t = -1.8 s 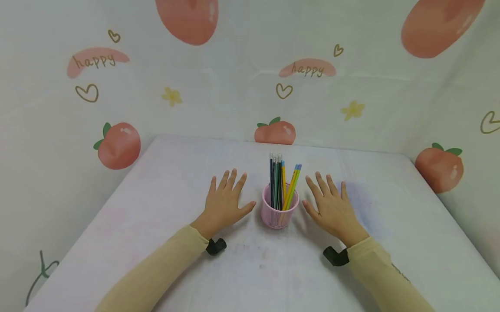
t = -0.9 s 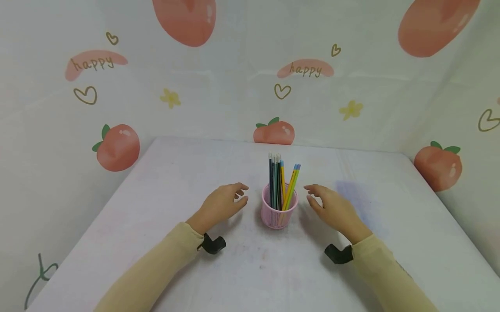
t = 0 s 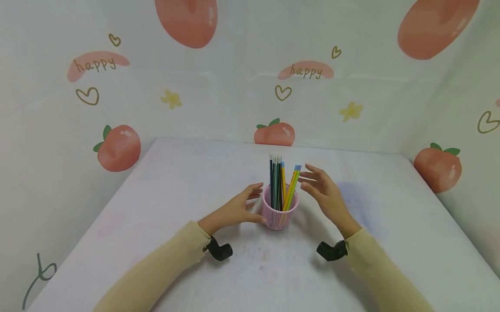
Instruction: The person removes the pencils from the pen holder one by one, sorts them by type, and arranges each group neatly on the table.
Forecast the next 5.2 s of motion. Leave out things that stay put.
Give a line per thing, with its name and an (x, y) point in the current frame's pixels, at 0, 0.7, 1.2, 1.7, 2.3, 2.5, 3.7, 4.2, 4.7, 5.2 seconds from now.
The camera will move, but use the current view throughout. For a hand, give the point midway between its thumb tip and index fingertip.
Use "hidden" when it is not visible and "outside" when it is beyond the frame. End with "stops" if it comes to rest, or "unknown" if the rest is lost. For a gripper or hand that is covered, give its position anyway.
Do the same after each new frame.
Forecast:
lime green pencil with blue eraser: (292, 191) (292, 191) (292, 191) (291, 190) (292, 190) (292, 190) (325, 158) (322, 170) (309, 192) (307, 199)
left hand: (263, 202) (268, 208) (269, 211) stops
right hand: (302, 175) (296, 180) (293, 181) (292, 182) (293, 182) (292, 182) (331, 143) (325, 154) (308, 174) (303, 184)

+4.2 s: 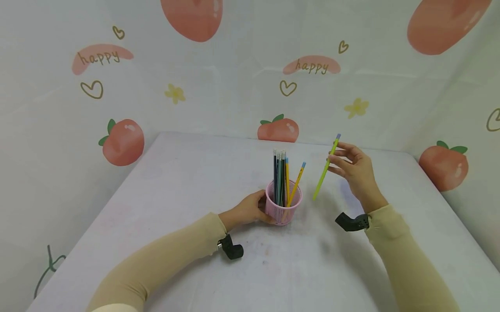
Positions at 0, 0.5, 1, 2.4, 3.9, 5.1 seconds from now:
lime green pencil with blue eraser: (327, 167) (313, 189) (310, 196) stops
right hand: (330, 151) (312, 171) (307, 181) (304, 183) (309, 158) (294, 182)

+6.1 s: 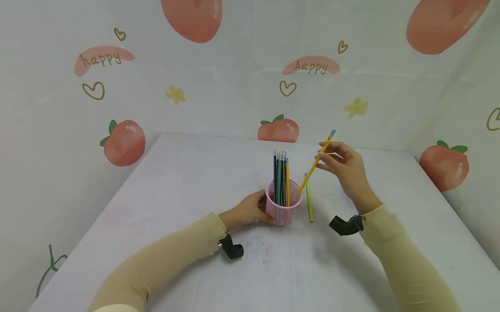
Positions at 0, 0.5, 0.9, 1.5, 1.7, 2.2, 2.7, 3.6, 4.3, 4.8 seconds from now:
yellow pencil with blue eraser: (316, 163) (331, 158) (327, 170) (321, 190) (318, 194) (316, 197) stops
right hand: (318, 151) (333, 144) (328, 152) (319, 172) (316, 178) (312, 182) (311, 183) (311, 182) (314, 175) (310, 153)

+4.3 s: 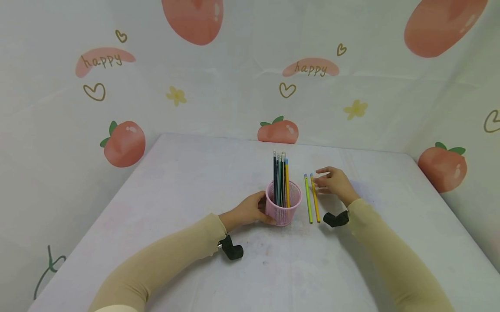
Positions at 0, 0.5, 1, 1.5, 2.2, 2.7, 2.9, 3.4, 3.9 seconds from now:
yellow pencil with blue eraser: (287, 185) (287, 185) (287, 185) (287, 185) (286, 186) (286, 186) (287, 182) (298, 170) (322, 156)
right hand: (313, 176) (310, 154) (294, 163) (287, 173) (284, 176) (285, 174) (287, 170) (301, 155) (327, 138)

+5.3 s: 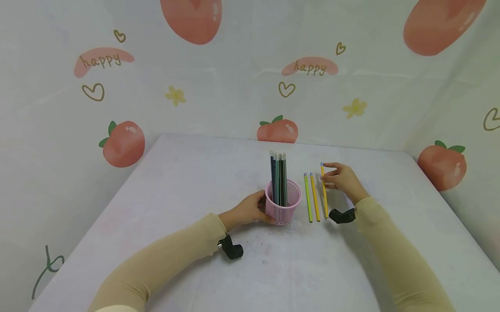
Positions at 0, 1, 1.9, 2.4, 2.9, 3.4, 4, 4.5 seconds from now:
right hand: (321, 172) (317, 180) (316, 181) (316, 181) (319, 174) (316, 170) (302, 179) (295, 193)

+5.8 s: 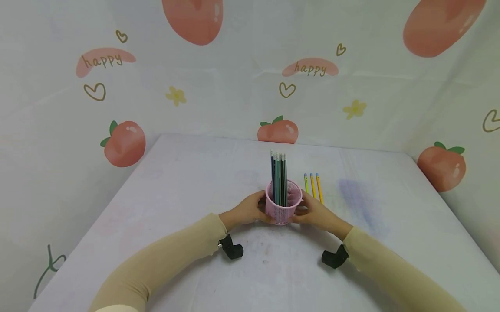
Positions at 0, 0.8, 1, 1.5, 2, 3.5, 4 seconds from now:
dark blue pencil with white eraser: (273, 181) (273, 181) (273, 181) (273, 181) (273, 181) (273, 180) (271, 169)
left hand: (274, 209) (273, 209) (271, 206) (263, 178) (269, 169) (272, 175) (268, 164)

